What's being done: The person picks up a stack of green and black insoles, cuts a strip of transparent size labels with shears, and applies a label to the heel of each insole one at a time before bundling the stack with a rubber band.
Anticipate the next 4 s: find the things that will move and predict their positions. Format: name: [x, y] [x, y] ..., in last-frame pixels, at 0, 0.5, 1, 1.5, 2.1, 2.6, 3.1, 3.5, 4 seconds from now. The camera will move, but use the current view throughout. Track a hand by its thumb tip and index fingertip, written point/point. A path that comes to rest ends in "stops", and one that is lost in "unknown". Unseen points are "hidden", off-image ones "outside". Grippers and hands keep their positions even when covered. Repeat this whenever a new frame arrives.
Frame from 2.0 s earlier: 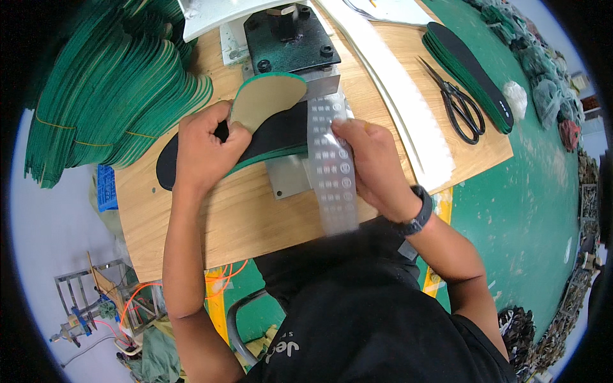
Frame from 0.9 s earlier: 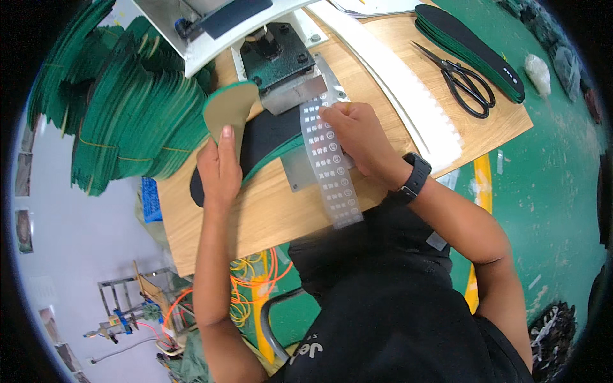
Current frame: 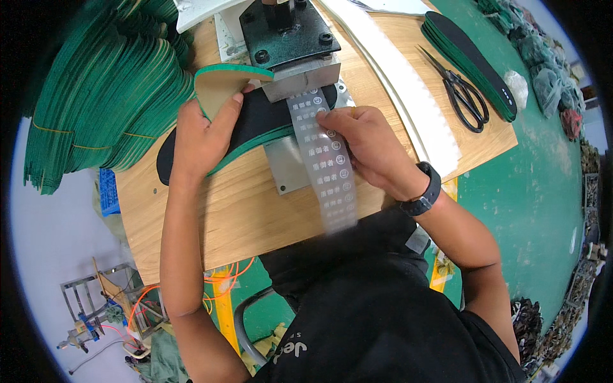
stack of green and black insoles: [243, 121] [240, 122] [246, 115] [246, 116] [246, 114] [223, 125] [240, 121] [240, 122] [242, 116]
transparent label strip: [324, 159] [327, 160] [326, 164] [358, 154] [352, 154] [328, 157] [319, 160] [321, 161] [322, 167]
left hand: [243, 97]/[241, 93] [242, 96]/[243, 88] [269, 122]/[255, 84] [252, 126]/[246, 89] [272, 137]/[246, 92] [192, 100]/[194, 89] [236, 100]/[227, 83] [239, 99]/[233, 98] [262, 115]/[243, 86]
right hand: [321, 115]/[317, 134] [324, 117]/[319, 136] [324, 114]/[320, 137] [361, 126]/[352, 141] [357, 111]/[348, 124] [329, 112]/[324, 130] [315, 112]/[313, 133] stops

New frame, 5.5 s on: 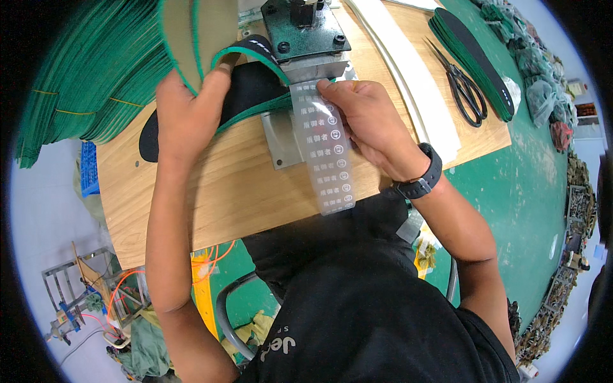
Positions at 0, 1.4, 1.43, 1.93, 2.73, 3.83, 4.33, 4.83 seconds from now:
stack of green and black insoles: [232, 90] [217, 97] [218, 96] [235, 86] [217, 91] [223, 90] [237, 84] [208, 94]
left hand: [226, 68]/[222, 63] [200, 70]/[195, 80] [201, 70]/[194, 81] [246, 97]/[229, 58] [211, 75]/[208, 76] [209, 73]/[201, 70] [249, 105]/[234, 59] [195, 79]/[197, 74]
right hand: [321, 84]/[321, 109] [319, 93]/[318, 116] [318, 93]/[318, 116] [318, 90]/[314, 115] [326, 95]/[327, 116] [315, 89]/[317, 114] [321, 95]/[322, 118] [316, 97]/[319, 117]

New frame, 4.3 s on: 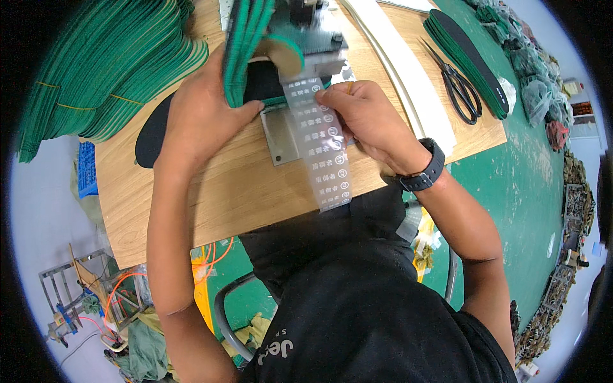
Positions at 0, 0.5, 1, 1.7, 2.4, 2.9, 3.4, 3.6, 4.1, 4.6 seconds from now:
stack of green and black insoles: [239, 82] [211, 90] [217, 94] [220, 82] [230, 88] [216, 89] [220, 91] [219, 93] [239, 88] [215, 90]
transparent label strip: [322, 142] [321, 139] [318, 135] [320, 147] [345, 139] [324, 143] [324, 145] [322, 148] [320, 148] [326, 144]
left hand: [251, 103]/[237, 58] [200, 75]/[201, 71] [202, 78]/[199, 74] [226, 82]/[218, 75] [231, 93]/[220, 73] [209, 81]/[204, 78] [211, 82]/[203, 78] [212, 79]/[201, 71] [245, 112]/[221, 47] [211, 88]/[200, 75]
right hand: [321, 94]/[321, 115] [316, 95]/[319, 114] [318, 91]/[320, 113] [316, 91]/[320, 112] [352, 100]/[347, 118] [321, 96]/[324, 117] [318, 94]/[322, 118] [317, 93]/[321, 118] [320, 97]/[323, 120] [329, 92]/[332, 114]

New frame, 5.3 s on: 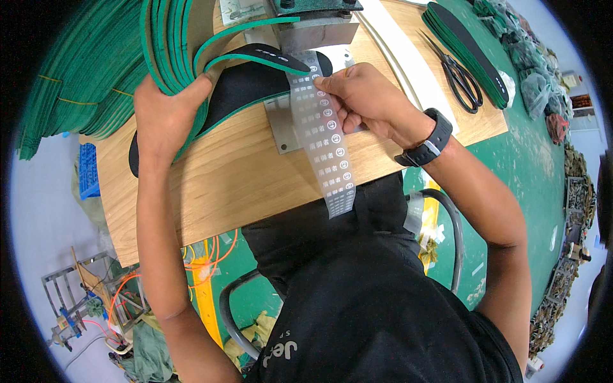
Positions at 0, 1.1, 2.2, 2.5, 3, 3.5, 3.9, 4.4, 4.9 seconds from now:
stack of green and black insoles: [213, 80] [237, 77] [203, 82] [205, 81] [208, 85] [217, 79] [208, 88] [201, 103] [201, 111]
transparent label strip: [323, 136] [328, 143] [322, 135] [324, 137] [326, 141] [323, 145] [287, 135] [295, 152] [391, 53]
left hand: [206, 71]/[198, 71] [243, 109]/[212, 29] [191, 79]/[181, 71] [197, 80]/[185, 72] [201, 82]/[191, 73] [211, 84]/[198, 68] [189, 115]/[177, 88] [188, 123]/[165, 89] [194, 137]/[161, 95]
right hand: [316, 79]/[323, 103] [326, 87]/[333, 106] [317, 85]/[328, 107] [318, 82]/[324, 106] [319, 82]/[328, 105] [324, 82]/[329, 107] [347, 81]/[346, 97] [299, 139]/[318, 126] [419, 11]/[422, 22]

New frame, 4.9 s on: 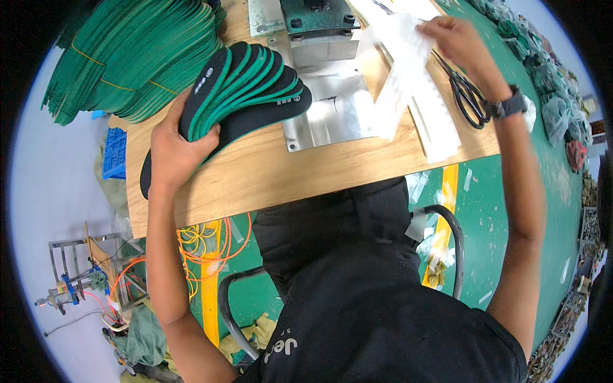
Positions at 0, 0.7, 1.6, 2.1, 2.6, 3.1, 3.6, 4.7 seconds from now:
stack of green and black insoles: [226, 107] [212, 135] [244, 108] [236, 194] [186, 131] [176, 134] [169, 158] [271, 313]
stack of green and black insoles: [478, 70] [478, 70] [486, 74] [270, 142] [211, 171] [198, 171] [191, 187] [314, 352]
transparent label strip: [402, 69] [418, 25] stops
yellow rubber band: hidden hidden hidden hidden hidden [210, 107] [192, 122] [188, 230]
left hand: [217, 128]/[193, 90] [213, 150]/[199, 116] [202, 149]/[200, 102] [206, 185]/[196, 155] [164, 242]/[111, 175] [186, 201]/[115, 152] [171, 239]/[132, 161] [151, 195]/[151, 192]
right hand: [422, 27]/[427, 38] [485, 52]/[493, 65] [488, 85]/[499, 78] [274, 197]/[245, 134] [237, 172]/[205, 117] [230, 175]/[177, 104] [218, 187]/[165, 128] [336, 345]/[263, 283]

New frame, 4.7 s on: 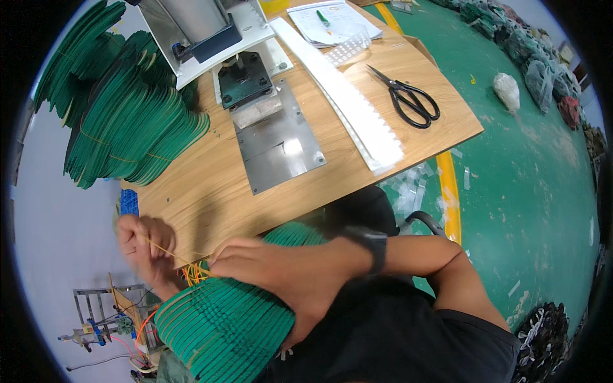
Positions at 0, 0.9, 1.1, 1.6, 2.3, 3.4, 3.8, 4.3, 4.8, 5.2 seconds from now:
stack of green and black insoles: [222, 304] [268, 209] [344, 189] [287, 220] [277, 221] [218, 223] [232, 205] [531, 158] [524, 128] [443, 78]
stack of green and black insoles: [251, 335] [280, 249] [319, 204] [332, 217] [314, 211] [234, 213] [261, 202] [542, 231] [552, 154] [469, 83]
yellow rubber band: [174, 255] [254, 232] [238, 236] [207, 244] [218, 246] hidden hidden hidden hidden hidden
left hand: [155, 237]/[156, 236] [231, 286]/[232, 284] [222, 341]/[217, 346] [199, 208]/[213, 205] [188, 225]/[197, 209] [200, 279]/[201, 268] [228, 271]/[231, 259] [476, 266]/[487, 242] [419, 250]/[420, 247] [315, 223]/[321, 220]
right hand: [286, 341]/[211, 281] [288, 266]/[296, 202] [321, 203]/[333, 163] [349, 236]/[326, 170] [335, 222]/[307, 187] [229, 179]/[208, 185] [262, 164]/[222, 162] [563, 206]/[562, 156] [575, 155]/[561, 128] [473, 53]/[454, 57]

